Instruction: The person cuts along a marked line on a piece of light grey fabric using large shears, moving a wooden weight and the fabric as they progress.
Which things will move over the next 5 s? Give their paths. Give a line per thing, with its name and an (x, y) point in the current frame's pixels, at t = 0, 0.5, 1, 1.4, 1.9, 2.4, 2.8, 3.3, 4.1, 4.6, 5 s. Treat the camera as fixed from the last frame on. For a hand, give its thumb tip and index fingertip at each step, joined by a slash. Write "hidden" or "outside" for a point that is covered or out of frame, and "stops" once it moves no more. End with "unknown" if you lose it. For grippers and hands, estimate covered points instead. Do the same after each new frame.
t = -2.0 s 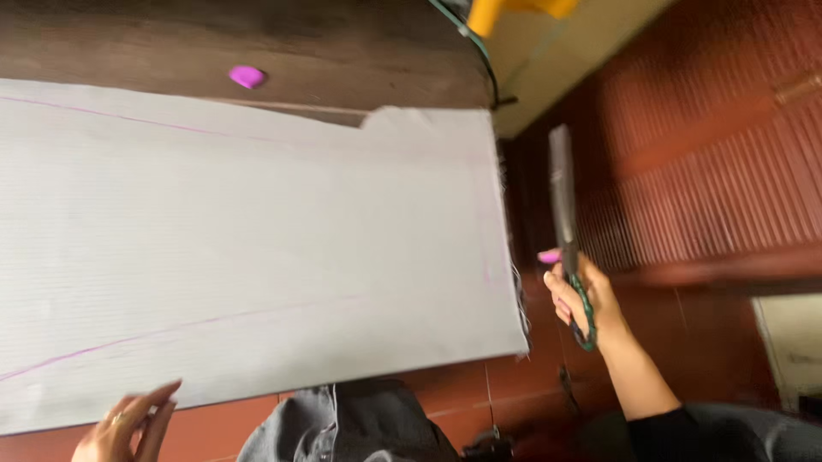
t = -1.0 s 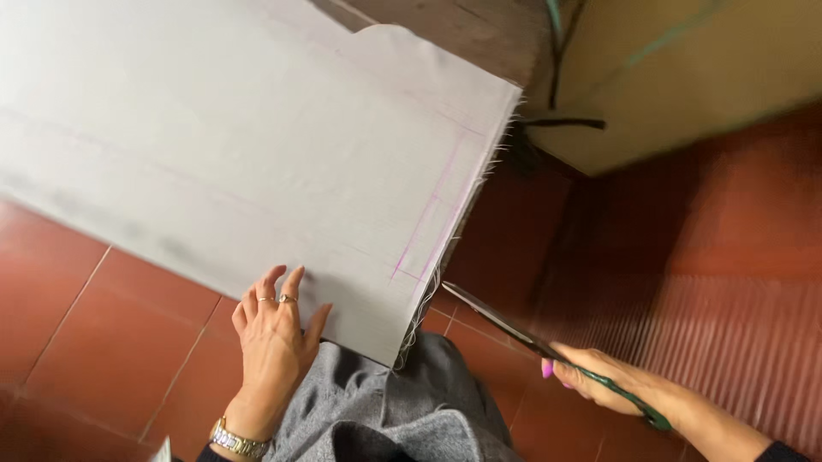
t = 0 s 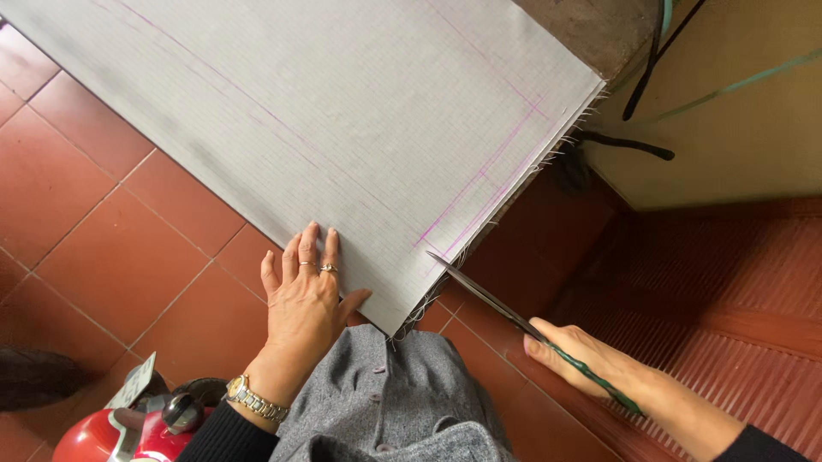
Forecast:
large green-handled shears: (533, 332) (522, 330) (520, 329) (518, 329) (519, 333) (500, 315) (504, 317) (476, 296) (470, 296) (474, 297) (453, 284)
left hand: (367, 296)/(331, 232) (367, 294)/(331, 232) (368, 294)/(331, 231) (367, 294)/(330, 232) (367, 294)/(329, 232) (367, 294)/(329, 231) (366, 293)/(328, 230) (367, 293)/(328, 230) (295, 242)/(305, 203) (294, 256)/(307, 215) (283, 242)/(304, 216)
right hand: (522, 341)/(558, 355) (512, 340)/(542, 354) (507, 340)/(545, 357) (505, 341)/(546, 354) (514, 348)/(515, 363) (486, 323)/(521, 340) (486, 323)/(516, 341) (466, 306)/(492, 321) (461, 309)/(488, 327) (468, 310)/(487, 331) (443, 295)/(474, 312)

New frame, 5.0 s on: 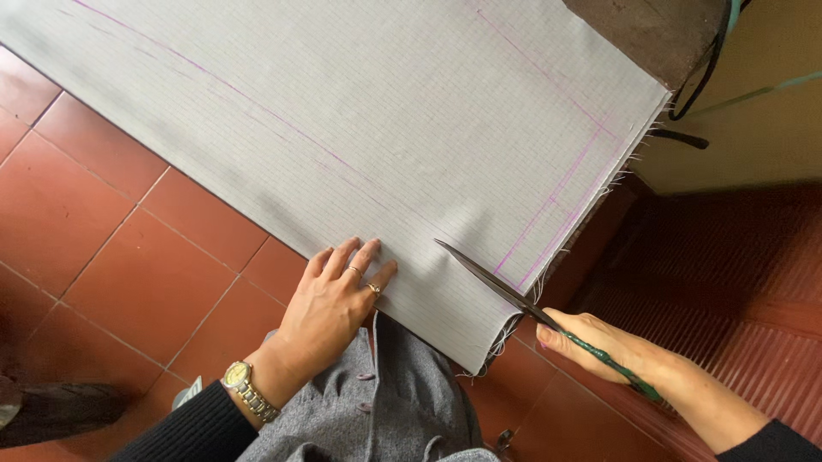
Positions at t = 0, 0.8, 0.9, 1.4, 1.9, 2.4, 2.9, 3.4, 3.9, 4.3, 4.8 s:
large green-handled shears: (545, 320) (543, 318) (544, 317) (521, 296) (524, 303) (495, 282) (497, 283) (469, 264) (472, 263) (452, 248) (445, 245)
left hand: (374, 292)/(393, 264) (366, 290)/(389, 263) (367, 288)/(388, 259) (368, 282)/(379, 254) (362, 272)/(364, 236) (321, 252)/(322, 218) (319, 251)/(320, 216) (307, 243)/(309, 217) (303, 243)/(306, 216) (269, 206)/(272, 186) (261, 205)/(264, 179)
right hand: (537, 332)/(570, 348) (531, 330)/(570, 340) (542, 337)/(546, 318) (505, 307)/(549, 315) (514, 318)/(551, 326) (483, 291)/(522, 299) (483, 295)/(521, 300) (455, 275)/(494, 283) (456, 274)/(497, 285) (441, 259)/(477, 268) (430, 255)/(471, 267)

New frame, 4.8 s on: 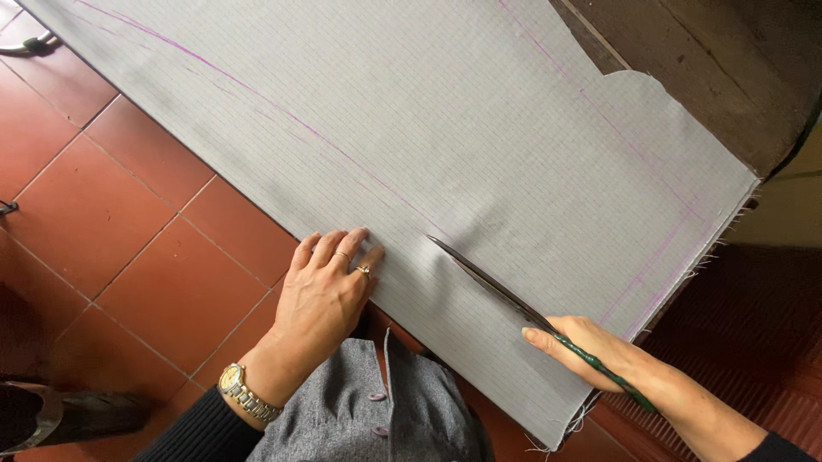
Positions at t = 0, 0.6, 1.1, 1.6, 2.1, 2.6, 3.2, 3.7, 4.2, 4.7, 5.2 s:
large green-handled shears: (541, 322) (521, 303) (522, 305) (499, 286) (494, 288) (468, 263) (468, 269) (440, 238) (446, 246) (429, 231) (419, 223)
left hand: (373, 275)/(378, 249) (372, 270)/(370, 241) (352, 250)/(351, 217) (323, 227)/(324, 198) (316, 227)/(319, 196) (314, 226)/(311, 194) (307, 221)/(305, 190) (262, 176)/(264, 145) (259, 173)/(262, 141) (253, 173)/(255, 143) (228, 159)/(225, 126)
right hand: (527, 331)/(567, 347) (507, 313)/(545, 325) (512, 318)/(540, 334) (485, 297)/(521, 307) (478, 298)/(505, 322) (452, 273)/(491, 285) (453, 282)/(488, 293) (427, 246)/(451, 272) (430, 255)/(470, 271) (422, 248)/(437, 240) (401, 227)/(405, 262)

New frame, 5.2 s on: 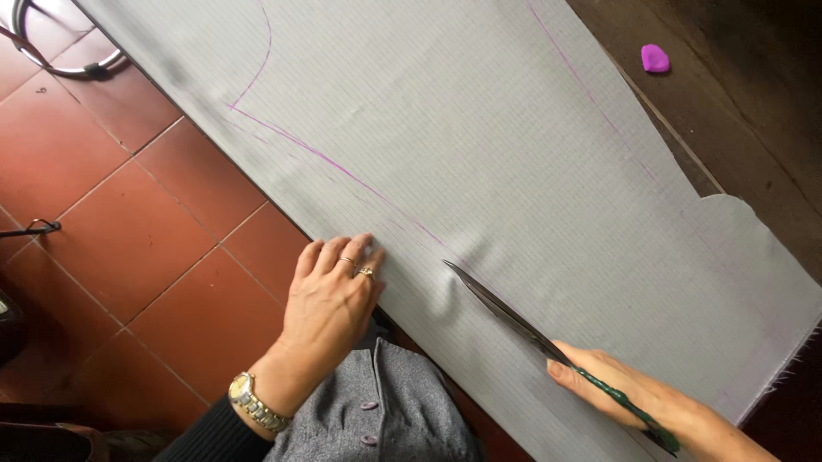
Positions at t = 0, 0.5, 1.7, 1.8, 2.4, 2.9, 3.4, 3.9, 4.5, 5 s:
large green-handled shears: (559, 355) (545, 343) (524, 321) (530, 323) (503, 293) (482, 275) (482, 279) (460, 253) (454, 249) (423, 217)
left hand: (383, 282)/(382, 250) (380, 281)/(378, 252) (373, 278)/(373, 244) (375, 276)/(374, 238) (323, 222)/(320, 198) (314, 214)/(313, 184) (307, 209)/(308, 179) (256, 169)/(257, 145) (254, 169)/(256, 143) (246, 166)/(243, 142)
right hand: (548, 364)/(538, 387) (533, 351)/(562, 368) (508, 330)/(543, 344) (515, 332)/(549, 341) (488, 303)/(521, 315) (468, 287)/(507, 294) (467, 291)/(503, 297) (447, 267)/(478, 277) (441, 260)/(479, 269) (409, 226)/(445, 234)

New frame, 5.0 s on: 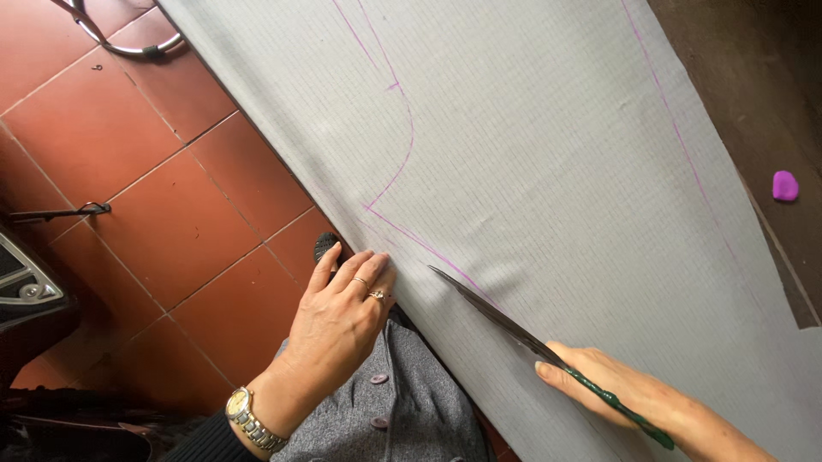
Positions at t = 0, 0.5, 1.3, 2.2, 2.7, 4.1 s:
large green-handled shears: (551, 357) (548, 354) (529, 333) (508, 315) (484, 297) (581, 450)
light grey marked fabric: (542, 216) (542, 216) (542, 216) (505, 176) (493, 162) (494, 174)
left hand: (391, 295)/(391, 271) (387, 288)/(388, 265) (381, 287)/(379, 271) (329, 219)/(328, 228) (371, 290)/(317, 217) (442, 284)/(466, 219)
right hand: (537, 366)/(575, 380) (533, 366)/(568, 380) (514, 345)/(552, 353) (493, 328)/(532, 334) (470, 310)/(507, 318) outside

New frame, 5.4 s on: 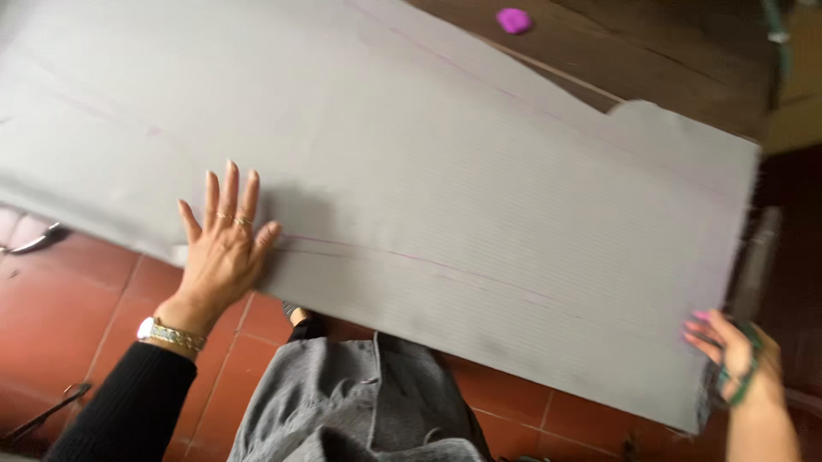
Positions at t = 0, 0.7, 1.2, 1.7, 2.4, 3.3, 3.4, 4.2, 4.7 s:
large green-handled shears: (748, 314) (456, 298) (251, 355) (151, 375) (127, 333) (103, 310) (101, 309) (105, 294) (106, 289)
light grey marked fabric: (385, 193) (251, 116) (229, 116) (207, 116) (185, 107) (191, 108) (190, 107) (186, 107) (183, 105)
left hand: (276, 225)/(252, 172) (129, 245)/(148, 226) (123, 222)/(120, 212) (129, 223)/(123, 209) (84, 209)/(103, 200) (88, 211)/(107, 204) (87, 210)/(106, 204) (84, 210)/(96, 201) (80, 209)/(92, 201)
right hand: (708, 313)/(708, 315) (431, 318)/(440, 320) (227, 367)/(224, 388) (115, 404)/(152, 395) (77, 367)/(135, 335) (46, 322)/(96, 282) (36, 331)/(83, 289) (14, 345)/(85, 291) (8, 337)/(99, 300)

